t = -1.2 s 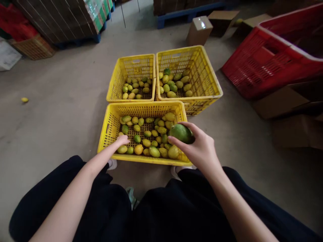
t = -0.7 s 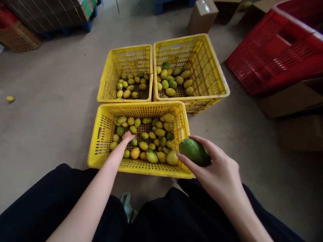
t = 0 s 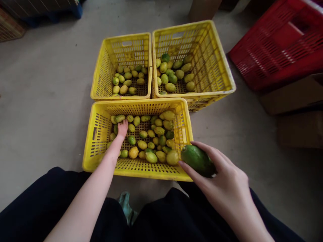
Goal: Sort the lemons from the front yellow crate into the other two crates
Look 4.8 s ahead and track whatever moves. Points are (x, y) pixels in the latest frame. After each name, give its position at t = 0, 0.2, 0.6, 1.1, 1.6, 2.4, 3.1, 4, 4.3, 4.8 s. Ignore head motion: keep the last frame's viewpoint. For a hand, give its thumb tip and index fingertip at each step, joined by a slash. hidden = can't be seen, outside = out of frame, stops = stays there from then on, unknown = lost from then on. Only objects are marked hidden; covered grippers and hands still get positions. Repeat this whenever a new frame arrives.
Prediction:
dark green lemon: (198, 160) (196, 159) (188, 158) (158, 160) (155, 176) (138, 123) (120, 126) (127, 129) (124, 128) (114, 134)
small yellow lemon: hidden hidden hidden (128, 120) (97, 126) (93, 112) (92, 123) (97, 123) (97, 117) (87, 122)
left hand: (125, 125)/(127, 121) (124, 126)/(128, 123) (126, 125)/(128, 123) (125, 116)/(128, 122) (87, 127)/(102, 121) (98, 120)/(93, 101) (80, 124)/(85, 115) (85, 123)/(91, 119) (85, 118)/(87, 116) (83, 123)/(89, 119)
right hand: (183, 158)/(189, 143) (182, 157)/(188, 142) (175, 158)/(181, 142) (146, 165)/(151, 145) (111, 213)/(145, 134) (115, 141)/(148, 108) (119, 142)/(136, 117) (118, 142)/(129, 118) (122, 143)/(138, 122) (121, 146)/(121, 123)

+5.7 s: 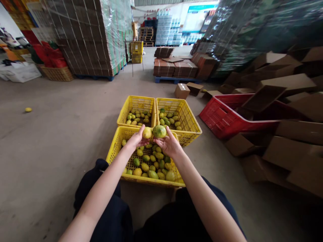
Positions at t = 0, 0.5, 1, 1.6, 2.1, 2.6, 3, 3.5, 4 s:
dark green lemon: (159, 132) (158, 132) (158, 134) (157, 134) (164, 128) (164, 126) stops
small yellow lemon: (147, 133) (143, 130) (144, 132) (146, 132) (146, 124) (147, 123) (145, 119) (147, 120) (148, 118)
left hand: (144, 125)/(150, 135) (139, 124)/(146, 133) (141, 124)/(147, 134) (144, 125)/(147, 134) (152, 130)/(145, 120) (151, 129)/(145, 118) (143, 121)/(142, 119) (144, 120)/(147, 118) (143, 119)/(149, 119)
right hand: (164, 125)/(156, 131) (163, 128)/(156, 133) (163, 129)/(155, 133) (160, 129)/(156, 134) (158, 134)/(166, 124) (159, 133)/(172, 125) (170, 128)/(171, 126) (170, 123)/(168, 123) (172, 122)/(163, 123)

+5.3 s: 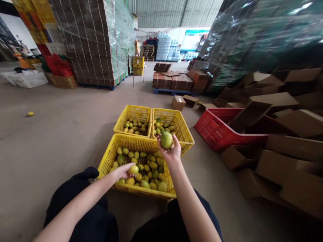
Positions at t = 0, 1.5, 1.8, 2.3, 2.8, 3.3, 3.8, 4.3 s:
dark green lemon: (166, 140) (163, 143) (163, 126) stops
large yellow-green lemon: hidden hidden hidden hidden hidden (127, 157) (159, 171) (177, 173)
left hand: (136, 163)/(141, 163) (104, 160)/(104, 158) (105, 161)/(110, 160) (113, 170)/(115, 167) (124, 165)/(121, 166) (127, 164)/(128, 155) (136, 154)/(134, 156) (138, 155)/(135, 154)
right hand: (172, 134)/(165, 132) (165, 140)/(163, 141) (168, 139)/(165, 137) (172, 160)/(168, 155) (165, 158)/(165, 161) (153, 168)/(155, 166) (155, 166)/(157, 164) (173, 167)/(173, 167)

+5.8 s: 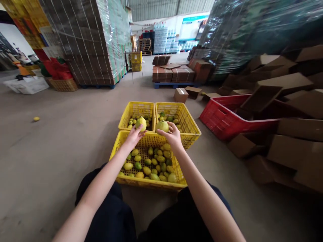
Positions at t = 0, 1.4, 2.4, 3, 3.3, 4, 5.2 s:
large yellow-green lemon: (162, 127) (159, 123) (155, 130) (158, 127) stops
pale yellow oval lemon: (141, 124) (138, 120) (134, 128) (138, 127) (141, 127) stops
left hand: (144, 124)/(142, 123) (133, 116)/(139, 117) (131, 123)/(138, 124) (146, 131)/(135, 123) (149, 132)/(140, 123) (141, 124)/(141, 123) (143, 125)/(142, 125)
right hand: (156, 130)/(164, 123) (164, 121)/(157, 122) (158, 121)/(150, 129) (154, 128)/(162, 124) (152, 131)/(159, 123) (159, 127)/(161, 127) (156, 128)/(159, 128)

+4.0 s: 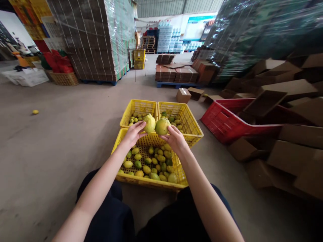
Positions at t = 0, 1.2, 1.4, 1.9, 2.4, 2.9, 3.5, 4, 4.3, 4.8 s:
large yellow-green lemon: (163, 126) (162, 127) (160, 127) (159, 126) (165, 128) (163, 130) (180, 135) (194, 136) (188, 139) (165, 175)
pale yellow oval lemon: (149, 123) (148, 123) (149, 122) (147, 122) (152, 124) (150, 128) (153, 155) (142, 121) hidden hidden
left hand: (147, 122)/(146, 122) (148, 124)/(147, 124) (146, 121)/(146, 122) (143, 122)/(144, 121) (147, 125)/(150, 122) (151, 129)/(153, 126) (154, 150)/(158, 157) (141, 118)/(143, 123) (134, 142)/(134, 143) (138, 162)/(136, 159)
right hand: (166, 126)/(167, 126) (162, 128)/(164, 127) (162, 128)/(164, 128) (164, 127)/(165, 126) (160, 128)/(163, 127) (163, 129)/(164, 129) (184, 130)/(174, 128) (196, 133)/(188, 129) (190, 136)/(183, 133) (165, 165)/(161, 169)

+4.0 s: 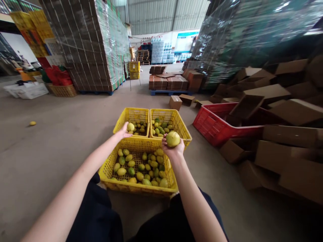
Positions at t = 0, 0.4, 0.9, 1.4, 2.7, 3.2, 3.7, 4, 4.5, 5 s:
large yellow-green lemon: (173, 139) (169, 142) (152, 178) (160, 119) hidden hidden hidden hidden hidden hidden
bright green lemon: (122, 161) (122, 161) hidden hidden hidden (133, 156) (158, 154) (172, 157) (181, 157) (163, 154)
left hand: (129, 125)/(133, 129) (123, 147)/(124, 148) (126, 167)/(126, 164) (121, 168)/(120, 166) (122, 166)/(122, 157) (134, 163)/(134, 153) (143, 149)/(144, 150) (141, 159)/(139, 162) (147, 159)/(143, 160) (138, 142)/(135, 137)
right hand: (177, 136)/(169, 133) (172, 139)/(165, 137) (153, 169)/(149, 173) unknown

